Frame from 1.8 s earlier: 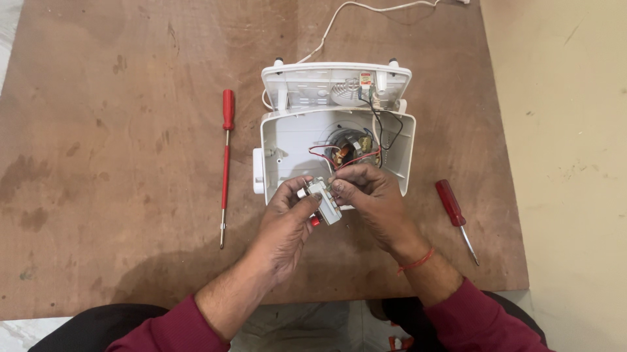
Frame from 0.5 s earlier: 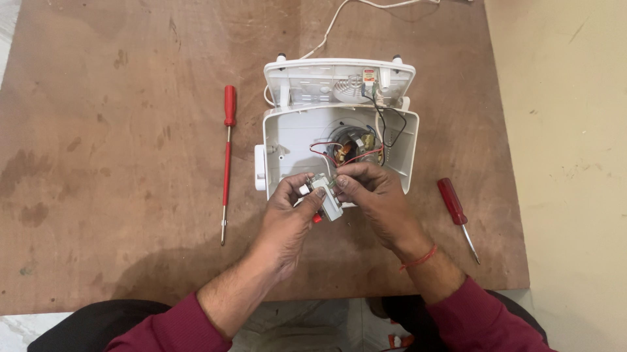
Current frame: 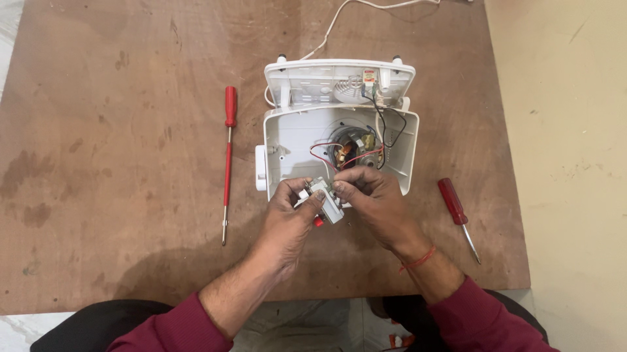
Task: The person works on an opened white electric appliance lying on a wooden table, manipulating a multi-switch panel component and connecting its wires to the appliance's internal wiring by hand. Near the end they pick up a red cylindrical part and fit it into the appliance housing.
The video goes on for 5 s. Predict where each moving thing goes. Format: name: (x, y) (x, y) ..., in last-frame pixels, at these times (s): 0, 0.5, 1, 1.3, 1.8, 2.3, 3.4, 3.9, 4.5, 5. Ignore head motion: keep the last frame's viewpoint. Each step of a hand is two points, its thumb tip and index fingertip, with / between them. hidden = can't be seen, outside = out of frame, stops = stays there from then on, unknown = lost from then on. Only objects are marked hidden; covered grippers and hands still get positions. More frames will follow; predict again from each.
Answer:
white multi-switch panel with red button: (325, 201) (309, 193) (304, 195) (308, 194) (321, 194) (320, 195) (320, 198) (318, 189) stops
left hand: (322, 194)/(314, 182) (294, 178)/(305, 167) (288, 175)/(306, 169) (303, 178)/(306, 162) (318, 184)/(311, 170) (317, 183)/(310, 170) (316, 186)/(310, 177) (311, 175)/(304, 167) stops
right hand: (339, 185)/(334, 183) (357, 166)/(349, 159) (331, 192)/(326, 185) (351, 173)/(344, 172) (346, 178)/(339, 177) (344, 179)/(338, 179) (337, 185)/(337, 194) (350, 178)/(338, 174) (347, 179)/(344, 169) (347, 178)/(344, 169)

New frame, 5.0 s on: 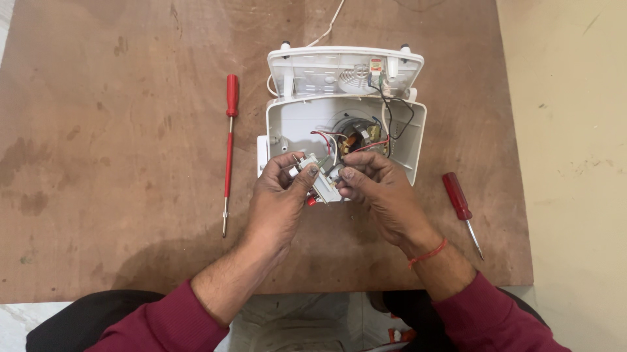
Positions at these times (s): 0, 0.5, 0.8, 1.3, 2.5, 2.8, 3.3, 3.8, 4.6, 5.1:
white multi-switch panel with red button: (320, 181) (320, 182) (321, 183) (317, 186) (317, 175) (317, 170) (318, 170) (319, 170) (305, 180) (309, 182)
left hand: (312, 169)/(305, 158) (313, 169)/(306, 160) (313, 169)/(304, 161) (312, 172)/(304, 163) (307, 166)/(299, 151) (303, 171)/(296, 145) (303, 175)/(300, 149) (307, 169)/(294, 144) (298, 163)/(289, 146) (304, 168)/(296, 146)
right hand: (350, 171)/(348, 162) (349, 173)/(346, 164) (347, 176)/(344, 164) (342, 180)/(345, 170) (332, 187)/(331, 168) (330, 192)/(337, 166) (332, 188)/(343, 154) (334, 188)/(342, 154) (337, 196)/(342, 193) (350, 171)/(343, 173)

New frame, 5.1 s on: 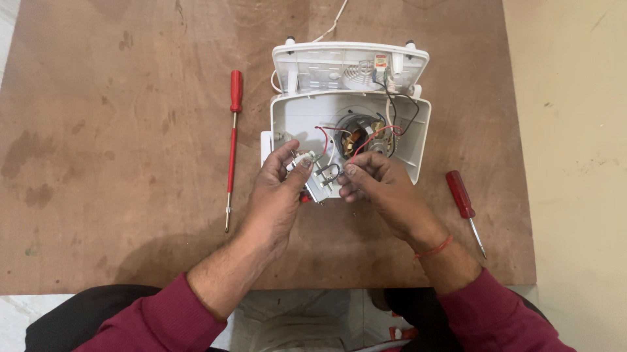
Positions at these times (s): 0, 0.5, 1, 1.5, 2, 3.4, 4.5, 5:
white multi-switch panel with red button: (312, 179) (317, 180) (318, 180) (324, 180) (328, 179) (331, 180) (326, 171) (312, 169)
left hand: (307, 164)/(299, 142) (312, 165)/(304, 143) (309, 165)/(300, 145) (312, 165)/(302, 145) (314, 167)/(305, 150) (315, 167)/(310, 154) (311, 163)/(314, 143) (282, 155)/(296, 137)
right hand: (353, 168)/(346, 170) (348, 170)/(344, 173) (350, 168)/(345, 173) (350, 171)/(346, 174) (353, 169)/(350, 172) (359, 163)/(350, 170) (339, 179)/(348, 137) (320, 181)/(338, 138)

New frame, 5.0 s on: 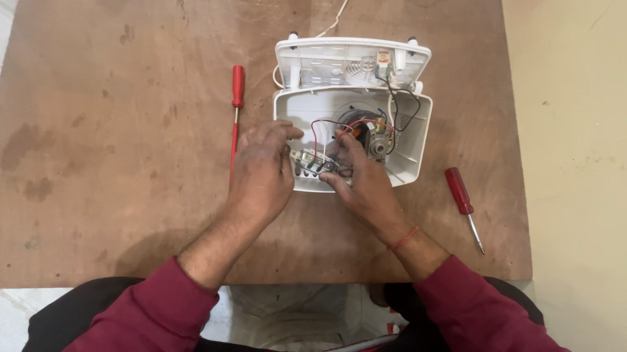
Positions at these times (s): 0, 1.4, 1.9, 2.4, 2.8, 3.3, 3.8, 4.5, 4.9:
left hand: (285, 150)/(298, 132) (285, 172)/(300, 151) (311, 194)/(320, 176) (324, 217)/(325, 189) (330, 226)/(327, 192) (331, 227)/(328, 192) (327, 219)/(327, 190) stops
right hand: (321, 177)/(339, 134) (322, 181)/(328, 150) (347, 172)/(341, 153) (335, 209)/(343, 165) (337, 209)/(341, 171) (340, 209)/(341, 172) (349, 197)/(343, 172) (357, 222)/(363, 218) (361, 220)/(363, 220)

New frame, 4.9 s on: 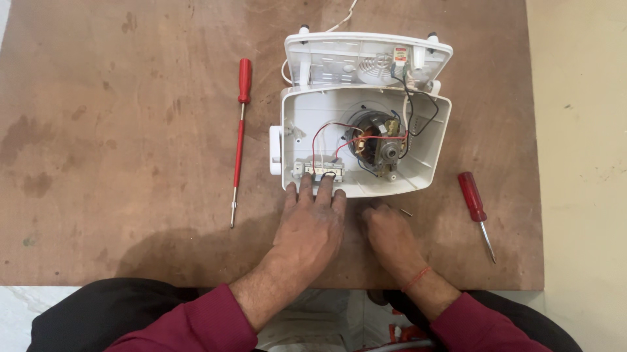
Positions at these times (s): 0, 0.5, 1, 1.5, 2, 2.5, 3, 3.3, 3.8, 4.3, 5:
white multi-switch panel with red button: (320, 171) (320, 171) (320, 171) (320, 171) (320, 171) (320, 171) (320, 171) (320, 171) (320, 171) (333, 172) (322, 170)
small metal screw: hidden hidden hidden (346, 204) (345, 194) (343, 196) (342, 195) (343, 195) (344, 181) (342, 158) hidden
left hand: (334, 220)/(335, 190) (339, 219)/(336, 188) (347, 229)/(341, 225) (344, 208)/(351, 209) (343, 200)/(345, 200) (340, 200)/(333, 199) (338, 204)/(331, 205) (338, 198)/(334, 195) (339, 184)/(333, 179) (323, 177)/(331, 166) (326, 194)/(330, 177)
right hand: (367, 222)/(369, 222) (368, 223)/(368, 222) (349, 232)/(351, 224) (353, 211)/(354, 202) (352, 200)/(353, 194) (348, 202)/(347, 198) (346, 201)/(340, 204) (349, 198)/(343, 197) (349, 185)/(340, 176) (348, 158)/(342, 155) (351, 167)/(351, 158)

